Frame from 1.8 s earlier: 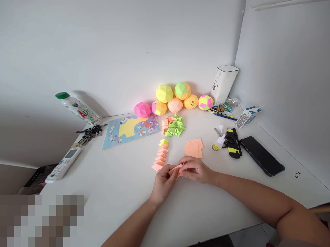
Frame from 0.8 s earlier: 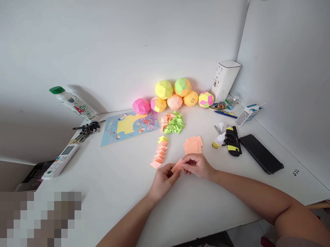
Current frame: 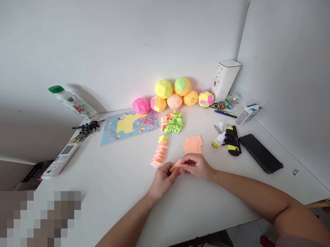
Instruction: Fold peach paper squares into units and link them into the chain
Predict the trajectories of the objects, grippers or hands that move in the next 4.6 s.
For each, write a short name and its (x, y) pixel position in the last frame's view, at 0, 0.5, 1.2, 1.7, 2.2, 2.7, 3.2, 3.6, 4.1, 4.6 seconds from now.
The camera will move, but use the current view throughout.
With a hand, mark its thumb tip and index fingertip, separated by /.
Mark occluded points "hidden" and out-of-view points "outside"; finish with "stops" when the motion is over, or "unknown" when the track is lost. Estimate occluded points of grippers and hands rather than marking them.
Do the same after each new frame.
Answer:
left hand: (179, 169)/(178, 173) (180, 167)/(179, 173) (178, 167)/(180, 170) (178, 172)/(184, 169) (179, 169)/(182, 170) (180, 171)/(178, 177) (176, 166)/(173, 166) (175, 165)/(176, 165) (174, 165)/(179, 166) (179, 167)/(182, 170)

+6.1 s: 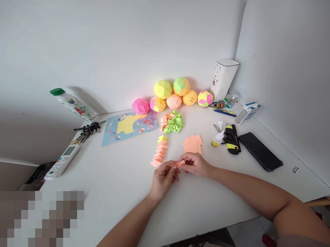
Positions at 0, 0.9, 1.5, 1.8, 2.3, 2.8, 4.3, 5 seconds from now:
left hand: (176, 166)/(178, 164) (176, 166)/(176, 167) (177, 166)/(176, 165) (177, 167)/(174, 170) (176, 166)/(180, 170) (180, 169)/(177, 170) (177, 170)/(180, 160) (179, 170)/(181, 161)
right hand: (180, 167)/(179, 163) (180, 168)/(178, 163) (180, 166)/(180, 163) (181, 164)/(184, 166) (182, 165)/(178, 166) (180, 165)/(180, 167) (180, 169)/(190, 171) (181, 167)/(180, 169)

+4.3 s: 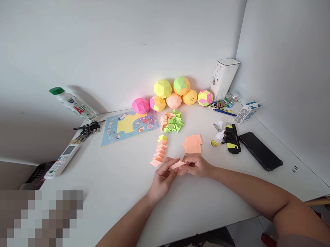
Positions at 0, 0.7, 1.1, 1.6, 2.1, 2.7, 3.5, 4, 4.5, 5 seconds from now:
left hand: (177, 169)/(180, 159) (179, 170)/(181, 160) (179, 169)/(183, 163) (179, 168)/(184, 167) (179, 167)/(183, 170) (178, 166)/(179, 175) (177, 164)/(178, 166) (176, 164)/(176, 169) (177, 165)/(175, 164) (176, 164)/(174, 168)
right hand: (180, 168)/(190, 170) (181, 166)/(180, 169) (181, 165)/(181, 159) (181, 164)/(182, 163) (181, 163)/(181, 164) (182, 160)/(181, 163) (180, 163)/(180, 166) stops

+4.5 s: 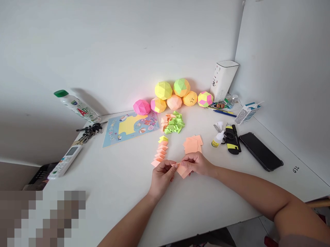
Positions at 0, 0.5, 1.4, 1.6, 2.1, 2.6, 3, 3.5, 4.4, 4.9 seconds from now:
left hand: (177, 165)/(175, 165) (176, 164)/(174, 169) (175, 166)/(174, 170) (175, 165)/(176, 167) (179, 165)/(177, 171) (176, 162)/(176, 164) (173, 162)/(172, 156) (176, 165)/(178, 159) (180, 167)/(185, 162) (181, 167)/(181, 176)
right hand: (182, 163)/(181, 167) (181, 164)/(182, 168) (182, 165)/(183, 169) (182, 165)/(183, 168) (184, 165)/(187, 165) (183, 161)/(182, 161) (182, 159)/(181, 159) (182, 167)/(178, 156) (182, 164)/(184, 163) (182, 164)/(183, 162)

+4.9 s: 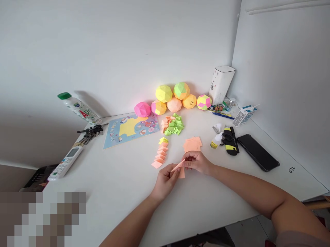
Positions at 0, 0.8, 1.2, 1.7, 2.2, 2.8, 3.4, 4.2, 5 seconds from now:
left hand: (181, 168)/(181, 176) (181, 169)/(182, 174) (180, 168)/(183, 173) (179, 166)/(179, 166) (178, 164)/(178, 168) (177, 165)/(179, 168) (178, 167)/(178, 171) (176, 169)/(176, 173) (172, 163)/(172, 168)
right hand: (182, 164)/(183, 163) (183, 164)/(183, 164) (184, 160)/(183, 164) (182, 163)/(181, 165) (182, 164)/(180, 165) (181, 164)/(180, 166) (181, 168)/(180, 169) (184, 165)/(186, 165) (184, 158)/(187, 160)

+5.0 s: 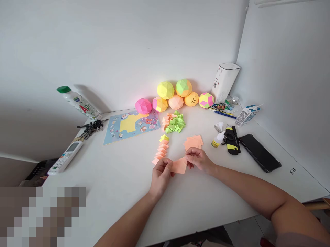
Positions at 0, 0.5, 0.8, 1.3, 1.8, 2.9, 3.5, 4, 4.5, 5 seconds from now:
left hand: (173, 161)/(172, 166) (173, 160)/(174, 157) (176, 163)/(175, 155) (174, 163)/(175, 159) (177, 165)/(176, 156) (180, 167)/(175, 159) (179, 169)/(180, 157) (179, 166)/(181, 159) (180, 166)/(186, 165) (181, 166)/(183, 173)
right hand: (185, 156)/(188, 158) (185, 155)/(185, 159) (184, 157)/(182, 155) (182, 162)/(181, 157) (183, 163)/(179, 154) (182, 165)/(183, 166) (182, 167)/(183, 167) (183, 163)/(186, 162) stops

